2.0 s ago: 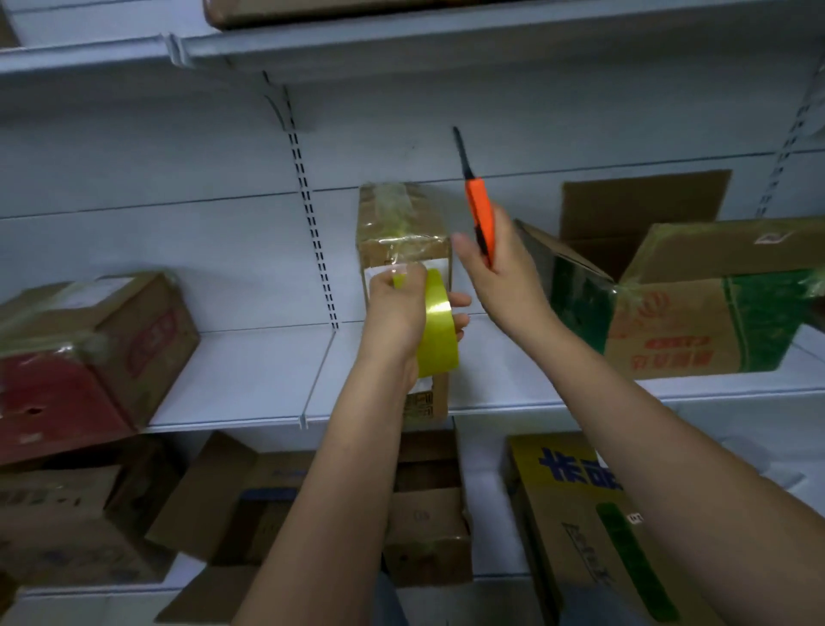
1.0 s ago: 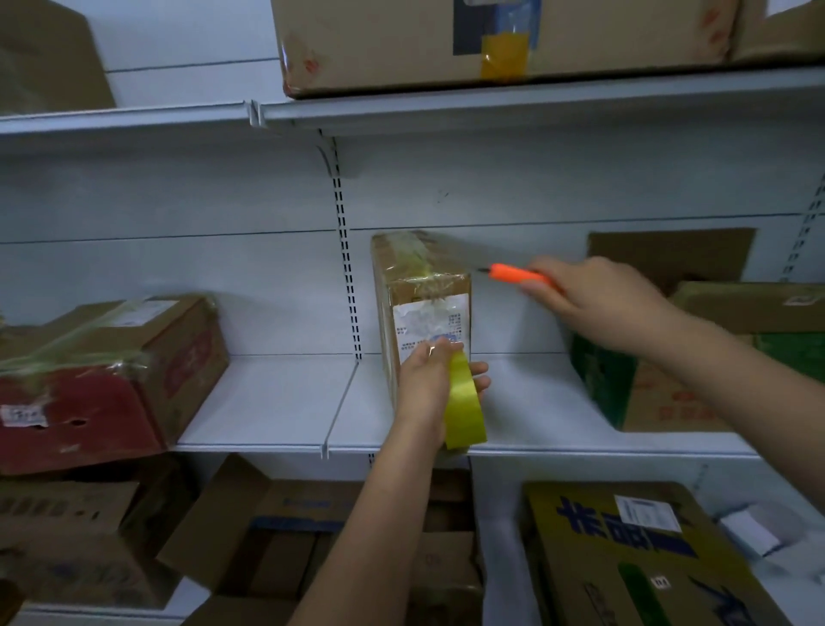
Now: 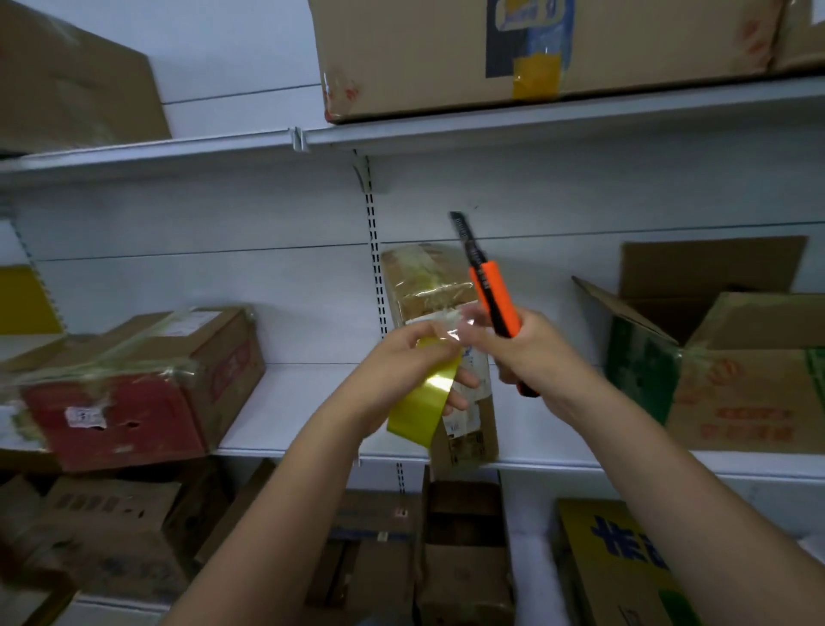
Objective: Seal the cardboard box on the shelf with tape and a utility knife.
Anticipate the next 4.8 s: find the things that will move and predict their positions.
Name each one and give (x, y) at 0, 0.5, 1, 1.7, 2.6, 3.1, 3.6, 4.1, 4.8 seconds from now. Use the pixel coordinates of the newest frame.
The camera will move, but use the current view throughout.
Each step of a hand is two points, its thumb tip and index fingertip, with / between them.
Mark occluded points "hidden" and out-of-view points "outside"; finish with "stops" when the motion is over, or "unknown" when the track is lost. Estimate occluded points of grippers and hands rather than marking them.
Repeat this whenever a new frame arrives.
yellow tape roll: (424, 394) (359, 351) (342, 338) (395, 342) (502, 329) (499, 333) (498, 335) (473, 358) (340, 305)
orange utility knife: (495, 297) (541, 228) (537, 264) (499, 249) (565, 268) (556, 316) (595, 348) (594, 360) (524, 267)
flat brown box with grill picture: (441, 355) (441, 355) (441, 355) (454, 336) (480, 330) (468, 316) stops
left hand: (462, 345)/(466, 341) (416, 306)/(409, 269) (387, 306)/(389, 273) (433, 304)/(438, 270) (528, 289)/(504, 262) (521, 299)/(515, 297) (522, 290)/(514, 300) (489, 320)/(493, 332) (332, 271)/(330, 273)
right hand: (458, 323)/(462, 322) (492, 256)/(503, 270) (491, 279)/(496, 291) (490, 263)/(498, 301) (533, 273)/(556, 247) (551, 325)/(566, 341) (595, 360)/(606, 375) (591, 373)/(602, 390) (531, 285)/(542, 252)

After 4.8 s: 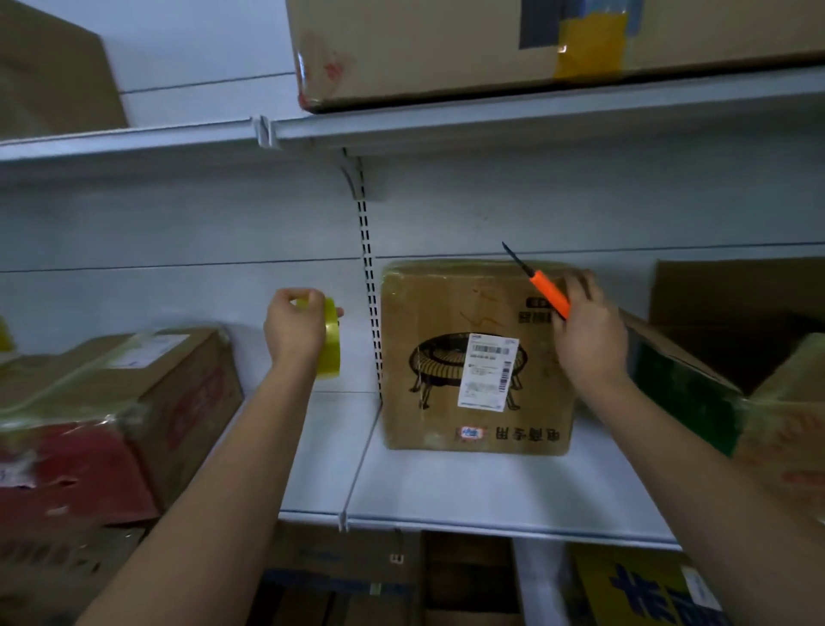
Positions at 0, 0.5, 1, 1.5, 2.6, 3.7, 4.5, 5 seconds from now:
yellow tape roll: (325, 337) (380, 349) (425, 367) (366, 349) (402, 335) (402, 363) (494, 370) (565, 422)
orange utility knife: (548, 292) (589, 270) (618, 309) (500, 323) (623, 294) (568, 314) (694, 306) (677, 272)
flat brown box with grill picture: (477, 359) (489, 376) (493, 421) (462, 414) (482, 415) (482, 415) (540, 419) (550, 393)
left hand: (315, 296)/(313, 297) (387, 310)/(390, 313) (423, 321)/(425, 323) (371, 302)/(369, 295) (454, 346)/(430, 304) (483, 317)/(511, 280) (552, 353)/(550, 304) (628, 361)/(581, 372)
right hand: (556, 314)/(570, 274) (576, 289)/(583, 291) (576, 313)/(564, 333) (467, 337)/(499, 325) (542, 321)/(551, 349) (538, 333)/(558, 303) (666, 321)/(670, 364) (637, 289)/(652, 317)

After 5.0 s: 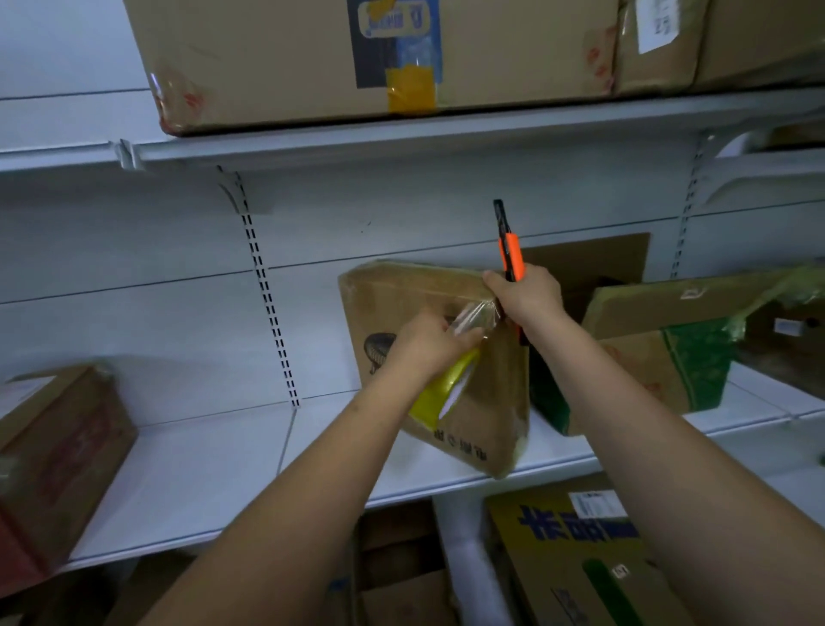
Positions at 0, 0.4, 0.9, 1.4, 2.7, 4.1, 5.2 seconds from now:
yellow tape roll: (445, 383) (445, 388) (427, 408) (418, 382) (224, 495) (262, 454) (433, 420)
orange utility knife: (511, 254) (514, 270) (561, 286) (473, 284) (482, 406) (404, 408) (591, 337)
flat brown box with grill picture: (436, 365) (435, 361) (441, 360) (416, 359) (364, 454) (203, 454) (203, 454)
green and brown cardboard box: (632, 348) (632, 348) (632, 348) (632, 348) (632, 348) (632, 348) (577, 381)
left hand: (483, 327)/(452, 342) (470, 336)/(477, 353) (447, 361)/(456, 374) (426, 330)/(437, 339) (275, 468)/(237, 463) (299, 445)/(276, 420) (433, 363)/(439, 376)
right hand: (485, 270)/(500, 291) (500, 277)/(525, 279) (537, 300)/(546, 285) (462, 293)/(476, 288) (456, 414)/(467, 403) (387, 416)/(409, 437) (564, 350)/(583, 345)

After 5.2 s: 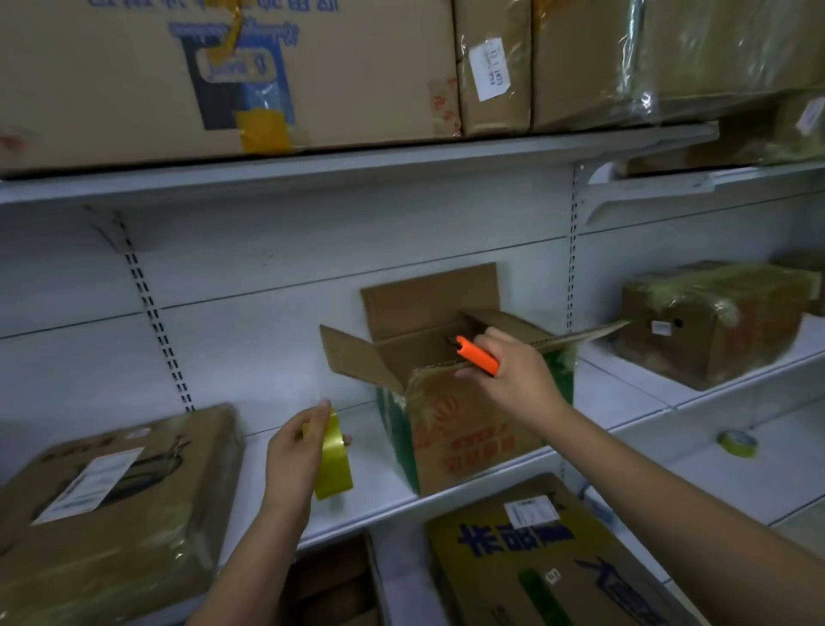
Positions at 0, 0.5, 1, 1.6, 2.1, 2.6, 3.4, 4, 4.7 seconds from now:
yellow tape roll: (330, 456) (239, 421) (313, 398) (238, 420) (251, 408) (257, 428) (224, 444) (299, 371) (251, 369)
orange utility knife: (477, 356) (375, 449) (441, 396) (405, 313) (413, 343) (417, 324) (413, 358) (407, 344) (418, 347)
green and brown cardboard box: (467, 400) (375, 448) (377, 441) (365, 419) (366, 420) (372, 421) (373, 432) (356, 436) (348, 439)
left hand: (327, 396)/(337, 408) (284, 405)/(262, 394) (346, 413)/(345, 397) (270, 363)/(274, 372) (289, 329)/(306, 390) (318, 404)/(311, 397) (246, 396)/(250, 406) (341, 386)/(343, 380) (253, 340)/(257, 332)
right hand: (453, 370)/(471, 365) (355, 472)/(372, 457) (426, 402)/(426, 362) (400, 331)/(414, 321) (414, 365)/(424, 361) (412, 346)/(423, 347) (414, 367)/(425, 368) (415, 360)/(428, 370) (411, 359)/(433, 377)

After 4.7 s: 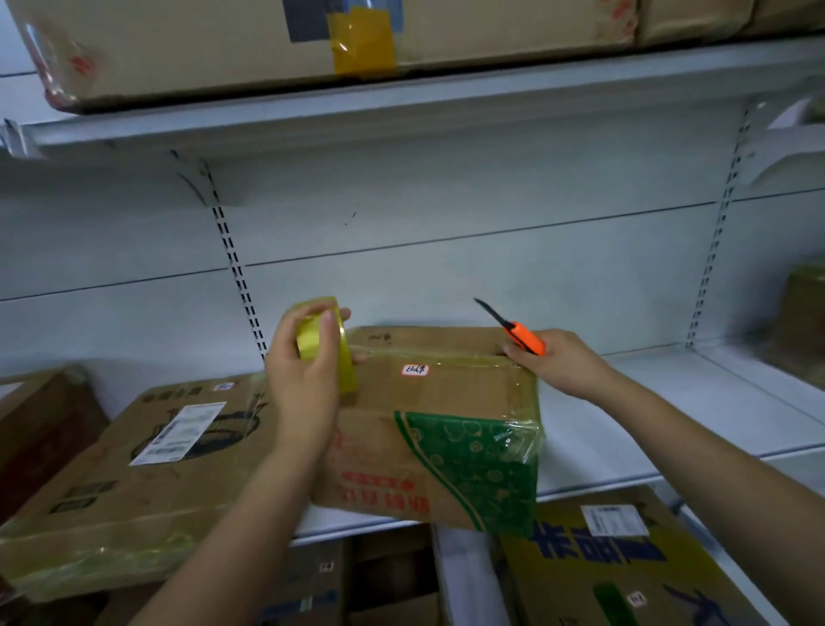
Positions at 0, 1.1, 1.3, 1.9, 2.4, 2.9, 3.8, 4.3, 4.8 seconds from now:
yellow tape roll: (327, 346) (447, 314) (464, 323) (483, 334) (446, 314) (422, 323) (420, 321) (422, 323) (465, 321)
orange utility knife: (523, 337) (564, 407) (574, 402) stops
green and brown cardboard box: (425, 430) (418, 418) (418, 418) (418, 418) (418, 418) (418, 418) (418, 418) (418, 418) (460, 414)
left hand: (331, 313)/(336, 304) (425, 274)/(437, 275) (462, 298)/(474, 303) (486, 325)/(497, 333) (493, 301)/(502, 301) (487, 284)/(454, 301) (394, 316)/(408, 289) (399, 311)/(408, 288) (434, 311)/(436, 318)
right hand: (504, 346)/(531, 371) (559, 354)/(572, 370) (497, 258)/(480, 262) (479, 302)/(475, 296) (522, 275)/(519, 286) (480, 306)/(488, 326) (557, 336)/(570, 345) (529, 366)/(531, 380) (531, 343)/(540, 349)

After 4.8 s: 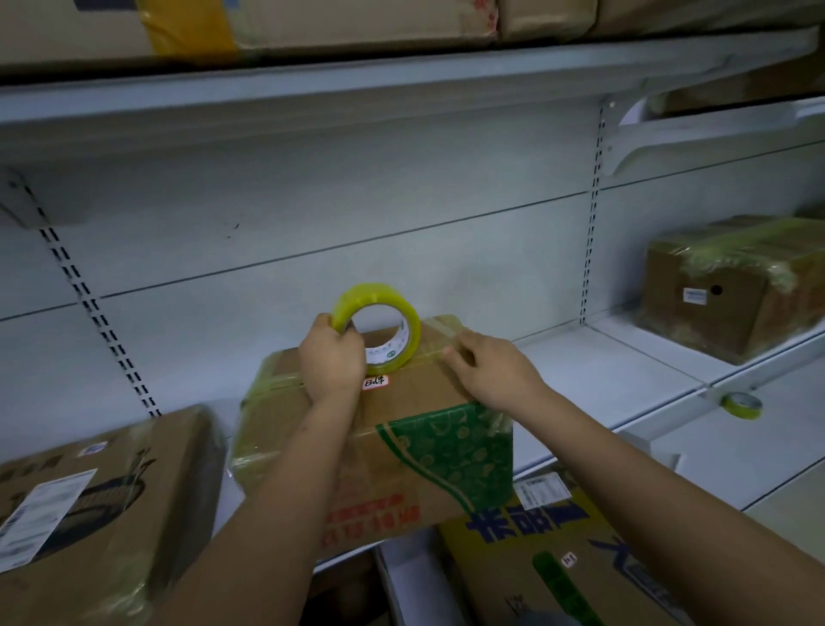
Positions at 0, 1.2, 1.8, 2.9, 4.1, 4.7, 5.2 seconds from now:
yellow tape roll: (376, 330) (144, 430) (173, 432) (207, 615) (351, 612) (372, 589) (371, 599)
orange utility knife: (487, 408) (487, 408) (487, 408) (487, 408) (487, 408) (494, 417) (381, 594)
green and brown cardboard box: (380, 432) (365, 440) (385, 430) (332, 476) (305, 491) (319, 473) (319, 473)
left hand: (341, 324)/(345, 331) (146, 386)/(231, 352) (213, 423)/(240, 369) (238, 524)/(255, 558) (340, 524)/(340, 528) (355, 504)/(359, 521) (355, 515)/(369, 531)
right hand: (444, 345)/(454, 348) (421, 355)/(433, 332) (437, 347)/(441, 328) (281, 472)/(318, 383) (303, 482)/(283, 424) (513, 424)/(518, 411) (407, 553)/(371, 503)

